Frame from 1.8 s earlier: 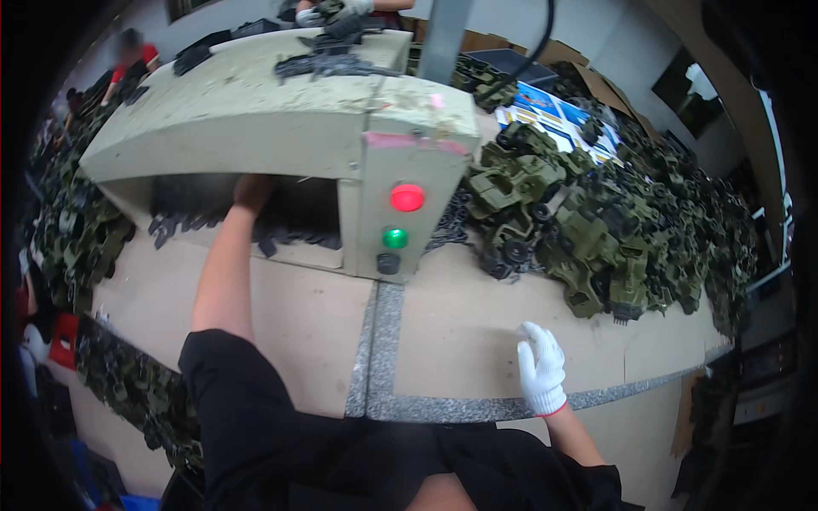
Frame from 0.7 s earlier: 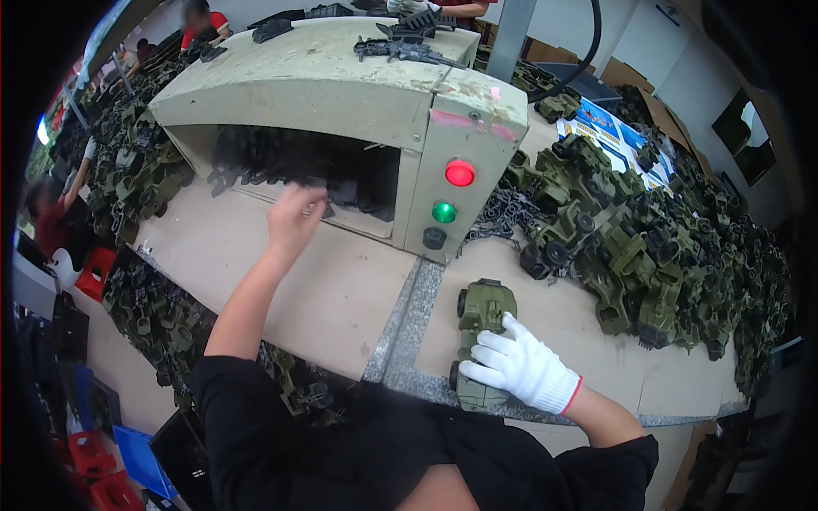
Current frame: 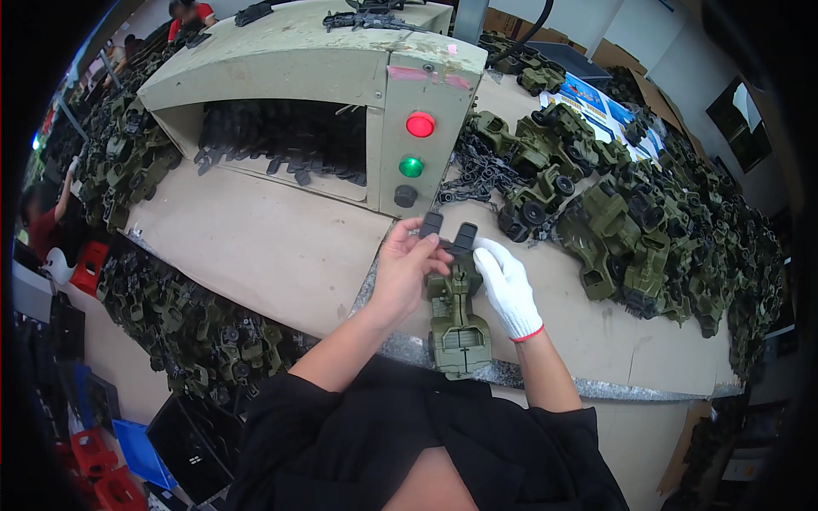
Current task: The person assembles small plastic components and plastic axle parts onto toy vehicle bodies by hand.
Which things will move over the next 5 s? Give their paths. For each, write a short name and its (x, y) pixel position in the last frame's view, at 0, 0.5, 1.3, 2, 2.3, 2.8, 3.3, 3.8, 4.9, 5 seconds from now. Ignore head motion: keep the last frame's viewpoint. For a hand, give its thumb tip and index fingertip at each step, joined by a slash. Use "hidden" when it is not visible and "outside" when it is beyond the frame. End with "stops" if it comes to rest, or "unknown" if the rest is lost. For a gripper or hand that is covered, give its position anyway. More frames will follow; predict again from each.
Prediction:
black plastic twin seat piece: (447, 238) (441, 254) (441, 267) (439, 262) (447, 262) (449, 264) (455, 262) (457, 264) (493, 320) (500, 322)
left hand: (434, 237)/(428, 219) (434, 271)/(429, 249) (438, 287)/(437, 267) (438, 278)/(434, 268) (442, 282)/(441, 267) (445, 281)/(443, 259) (451, 277)/(449, 257) (446, 278)/(444, 260) (454, 326)/(506, 286) (457, 333)/(513, 298)
right hand: (476, 256)/(474, 245) (462, 251)/(465, 260) (465, 267)/(462, 260) (451, 298)/(484, 293) (455, 291)/(482, 298) (472, 259)/(471, 257) (476, 267)/(477, 263) (477, 267)/(472, 268) (531, 238)/(547, 249) (530, 235)/(545, 243)

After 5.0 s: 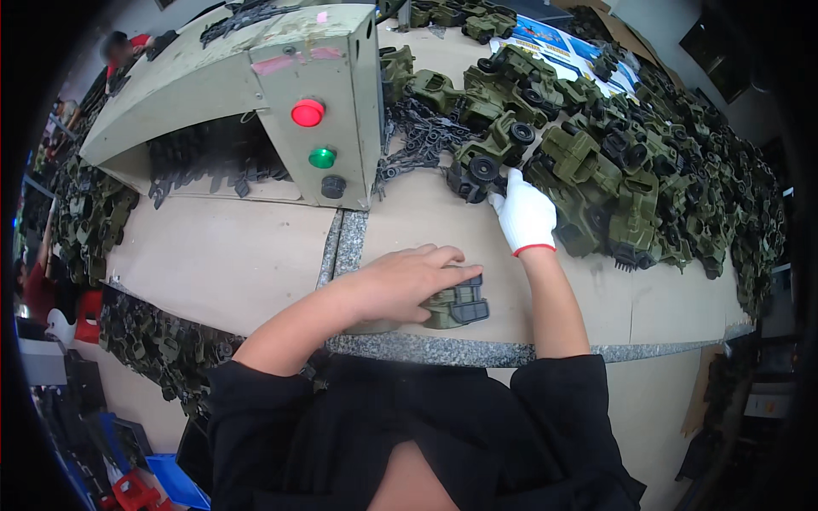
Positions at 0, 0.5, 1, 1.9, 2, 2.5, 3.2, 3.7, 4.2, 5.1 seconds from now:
olive green toy vehicle body: (419, 304) (417, 297) (423, 293) (396, 298) (399, 300) (432, 287) (267, 363) hidden hidden hidden
black plastic twin seat piece: (468, 299) (477, 293) (484, 295) hidden hidden hidden (276, 345) hidden hidden hidden
small gray plastic axle part: (502, 187) (493, 243) (465, 274) hidden hidden hidden hidden hidden hidden hidden
olive green toy vehicle body: (491, 156) (491, 156) (491, 156) (491, 156) (491, 156) (491, 156) (491, 156) (491, 156) (491, 156) (436, 223)
left hand: (422, 316)/(479, 270) (376, 348)/(374, 275) (396, 325)/(381, 263) (406, 323)/(390, 265) (410, 323)/(394, 265) (428, 329)/(422, 300) (271, 390)/(258, 382) (224, 360)/(227, 361) (271, 164)/(250, 156) (366, 250)/(369, 246)
right hand: (496, 193)/(516, 198) (517, 236)/(521, 222) (497, 270)/(493, 274) (407, 297)/(388, 248) (404, 305)/(382, 255) (437, 285)/(420, 237) (499, 225)/(504, 192) (510, 255)/(510, 236) (520, 184)/(531, 177) (458, 263)/(486, 233)

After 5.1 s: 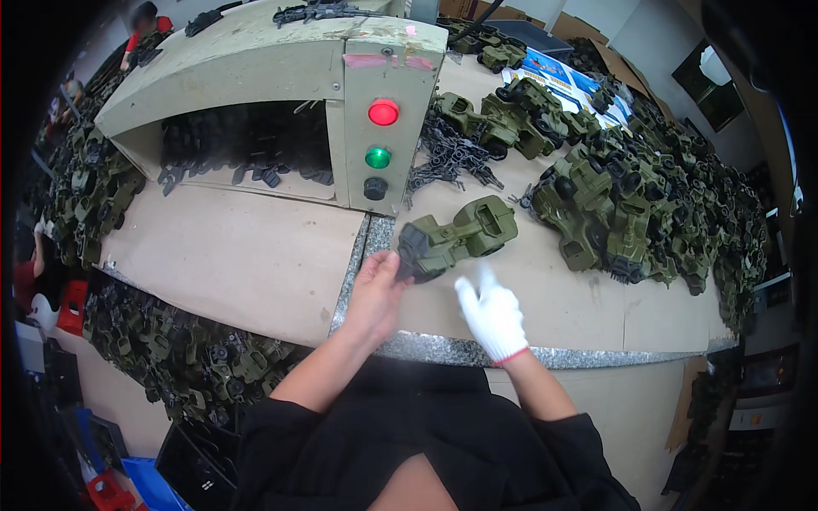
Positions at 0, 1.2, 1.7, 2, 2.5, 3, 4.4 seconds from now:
olive green toy vehicle body: (458, 238) (450, 315) stops
black plastic twin seat piece: (406, 262) (440, 254) (437, 259) (432, 255) (441, 253) (448, 258) (453, 268)
left hand: (392, 257)/(393, 255) (434, 259)/(429, 255) (437, 277)/(428, 251) (438, 272)/(424, 250) (439, 267)/(428, 245) (439, 271)/(437, 248) (463, 318)/(427, 242)
right hand: (478, 275)/(502, 249) (462, 252)/(461, 234) (467, 254)/(461, 249) (462, 251)/(456, 246) (467, 253)/(463, 248) (471, 262)/(467, 254) (458, 251)/(477, 274)

